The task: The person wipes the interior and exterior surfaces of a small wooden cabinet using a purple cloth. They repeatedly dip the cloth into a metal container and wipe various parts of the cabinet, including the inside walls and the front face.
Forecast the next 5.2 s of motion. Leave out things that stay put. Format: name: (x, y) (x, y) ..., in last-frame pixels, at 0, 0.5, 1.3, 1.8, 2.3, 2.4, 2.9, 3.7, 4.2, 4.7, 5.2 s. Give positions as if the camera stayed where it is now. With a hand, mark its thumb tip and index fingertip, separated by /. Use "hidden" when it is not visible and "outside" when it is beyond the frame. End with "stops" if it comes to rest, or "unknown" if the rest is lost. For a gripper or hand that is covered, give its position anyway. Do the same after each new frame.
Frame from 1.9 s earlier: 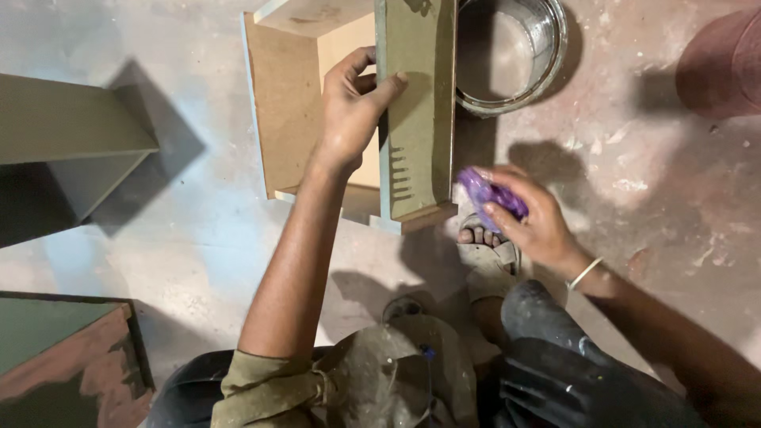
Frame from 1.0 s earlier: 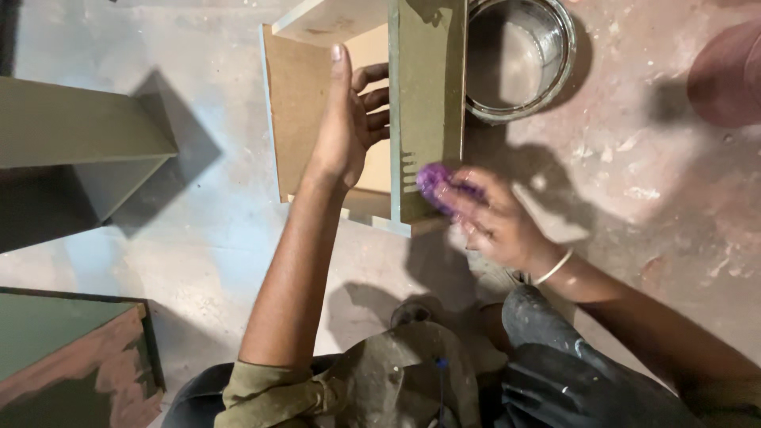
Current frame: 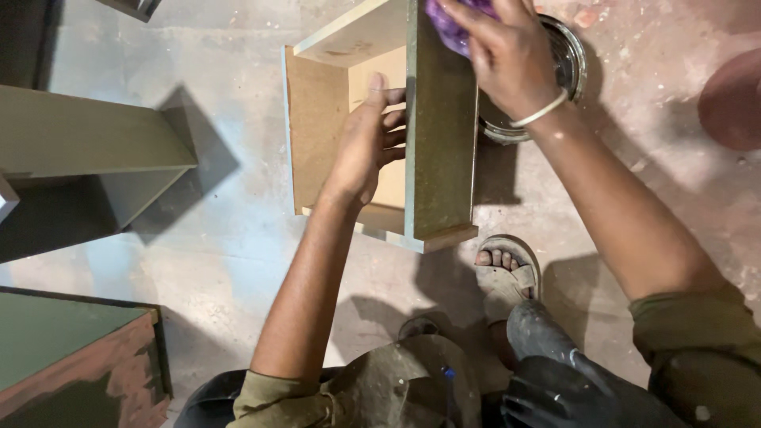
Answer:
small wooden drawer: (383, 121) (375, 130) (379, 137) (379, 134) (385, 131) (392, 130) (406, 139) (339, 143) (349, 163) (314, 181) (314, 181)
purple cloth: (454, 21) (455, 189) (469, 139) (443, 222) (527, 100) (516, 93) (547, 92) (599, 90) (548, 111) (330, 249) (288, 198)
left hand: (373, 82)/(410, 97) (410, 109)/(409, 104) (418, 114)/(415, 110) (412, 109)/(413, 106) (436, 138)/(426, 95) (427, 139)/(418, 96) (379, 175)/(386, 139) (376, 227)/(385, 210) (406, 242)/(402, 221) (286, 246)/(290, 242) (276, 238)/(282, 231)
right hand: (479, 37)/(449, 3) (472, 206)/(456, 182) (489, 154)/(477, 121) (461, 248)/(441, 232) (542, 113)/(533, 84) (532, 96)/(522, 79) (529, 122)/(517, 88) (597, 70)/(599, 71) (562, 89)/(528, 87) (349, 253)/(325, 255) (312, 205)/(283, 210)

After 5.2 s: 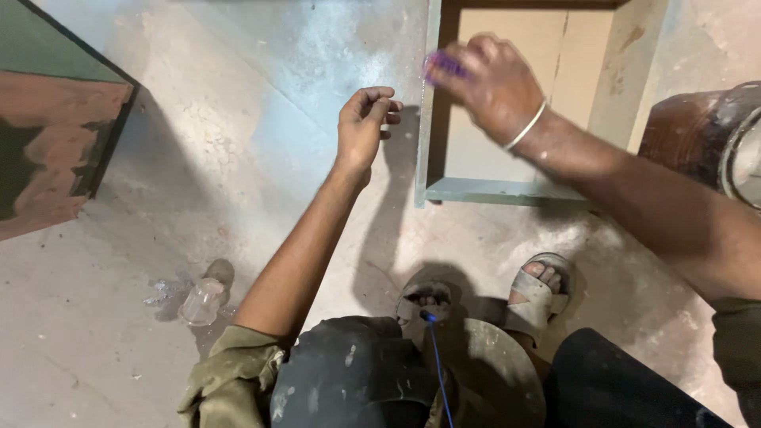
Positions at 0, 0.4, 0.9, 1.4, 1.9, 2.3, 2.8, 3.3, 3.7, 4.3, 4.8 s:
small wooden drawer: (535, 95) (535, 95) (535, 95) (535, 95) (535, 95) (535, 95) (535, 95) (519, 70) (518, 66) (503, 65) (506, 60)
purple cloth: (442, 65) (431, 57) (437, 28) outside (453, 55) (661, 19) outside (631, 152) (666, 31) (636, 195) outside
left hand: (384, 101)/(390, 94) (385, 89)/(391, 82) (392, 83)/(397, 74) (398, 82)/(404, 71) (402, 74)/(403, 58) (492, 113)/(499, 95) (522, 142)/(533, 125) (528, 167)/(527, 153) (524, 179)/(523, 165) (525, 185)/(529, 170) (513, 186)/(516, 169)
right hand: (458, 96)/(428, 78) (458, 84)/(421, 58) (454, 51)/(425, 15) (448, 23)/outside (462, 60)/(445, 39) (673, 46)/outside (696, 32)/outside (631, 161)/(631, 137) (672, 66)/(671, 32) (630, 202)/(630, 174) outside

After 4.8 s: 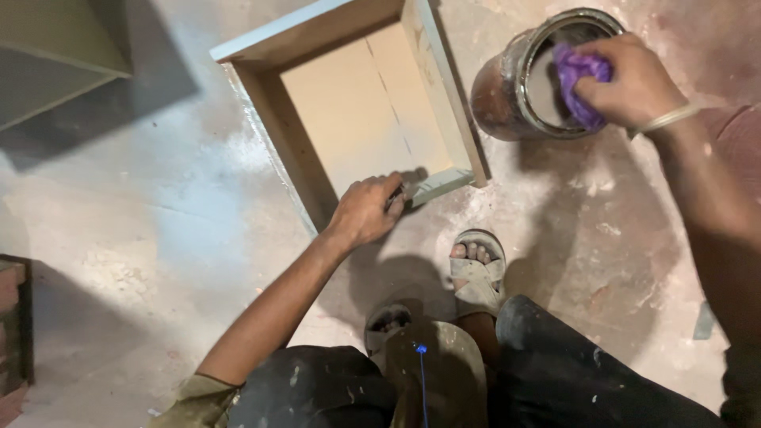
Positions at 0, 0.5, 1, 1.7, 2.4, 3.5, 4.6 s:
small wooden drawer: (351, 107) (364, 100) (388, 110) (385, 114) (393, 131) (391, 131) (396, 127)
purple cloth: (580, 81) (618, 81) (624, 96) (330, 143) (362, 206) (434, 193) (379, 228)
left hand: (401, 199)/(399, 184) (411, 205)/(406, 177) (436, 218)/(423, 197) (264, 156)/(261, 144) (294, 123)/(279, 95) (309, 120)/(283, 86) (320, 127)/(287, 83)
right hand: (579, 81)/(579, 59) (608, 85)/(590, 58) (591, 99)/(580, 82) (344, 165)/(338, 162) (370, 209)/(372, 208) (429, 188)/(431, 188) (387, 222)/(377, 230)

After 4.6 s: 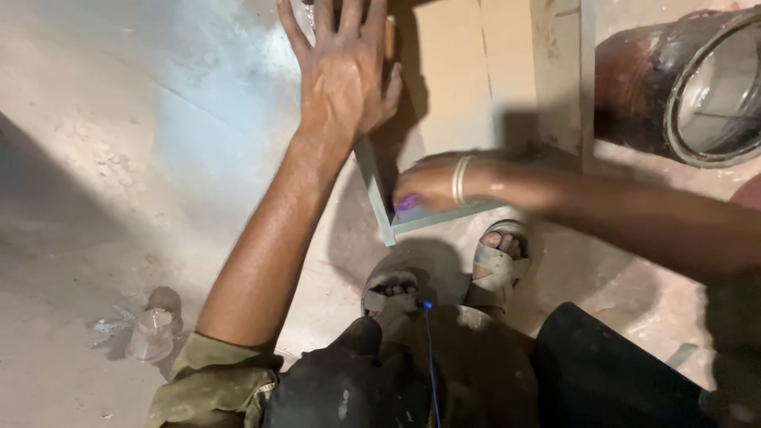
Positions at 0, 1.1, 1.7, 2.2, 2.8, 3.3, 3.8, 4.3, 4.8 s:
small wooden drawer: (464, 89) (462, 81) (445, 80) (440, 79) (435, 66) (438, 69) (441, 76) (448, 87) (464, 80)
purple cloth: (407, 203) (442, 197) (720, 89) (734, 116) (530, 77) outside outside outside (368, 38)
left hand: (391, 64)/outside (385, 62)/outside (391, 45)/outside (404, 60)/outside (416, 113)/(431, 74) (423, 115)/(425, 82) (429, 133)/(428, 98) (432, 158)/(430, 136) (297, 24)/outside
right hand: (420, 200)/(403, 204) (463, 203)/(427, 202) (732, 108)/(731, 74) outside/(742, 85) (517, 109)/(511, 89) outside outside outside (370, 47)/(367, 19)

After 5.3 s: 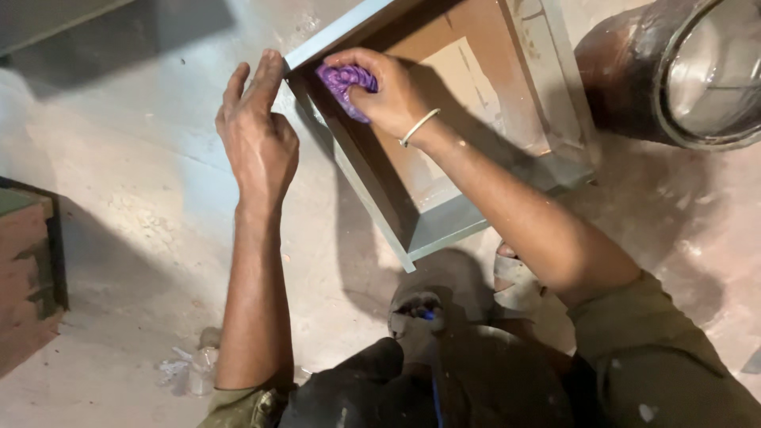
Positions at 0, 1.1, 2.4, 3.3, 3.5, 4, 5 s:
small wooden drawer: (442, 109) (433, 118) (435, 122) (415, 119) (404, 119) (401, 115) (393, 124)
purple cloth: (347, 87) (351, 145) hidden (444, 180) (423, 145) (435, 134) outside
left hand: (262, 119)/(278, 55) (293, 119)/(257, 57) (297, 110)/(286, 53) (338, 118)/(333, 71) (338, 112)/(339, 69) (348, 113)/(357, 79) (343, 92)/(321, 13)
right hand: (342, 93)/(322, 62) (358, 144)/(344, 114) (380, 139)/(375, 126) (455, 187)/(441, 191) (433, 149)/(424, 145) (455, 138)/(431, 142) (463, 37)/(460, 10)

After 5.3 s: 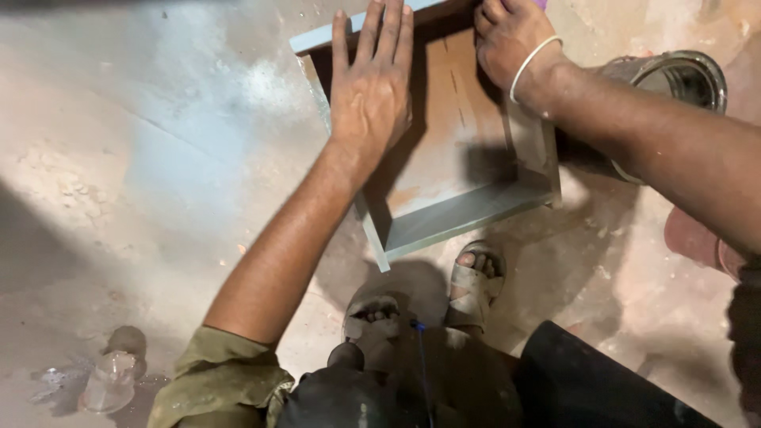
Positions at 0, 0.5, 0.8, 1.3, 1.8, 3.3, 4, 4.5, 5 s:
small wooden drawer: (430, 119) (437, 109) (440, 110) (445, 109) (443, 110) (479, 110) (478, 124) (484, 118) (489, 116)
purple cloth: (539, 5) (537, 58) (537, 83) (520, 14) (601, 157) (466, 20) (410, 61) (399, 66) (386, 66)
left hand: (388, 75)/(402, 2) (383, 81)/(391, 4) (382, 77)/outside (378, 74)/outside (393, 70)/(392, 11) (383, 38)/(411, 26) (378, 33)/outside (340, 11)/outside (385, 36)/(402, 9)
right hand: (502, 58)/(500, 39) (535, 108)/(527, 82) (530, 142)/(529, 132) (514, 84)/(511, 71) (619, 183)/(600, 159) (466, 23)/(494, 1) (412, 69)/(429, 42) (396, 72)/(410, 57) (383, 68)/(394, 53)

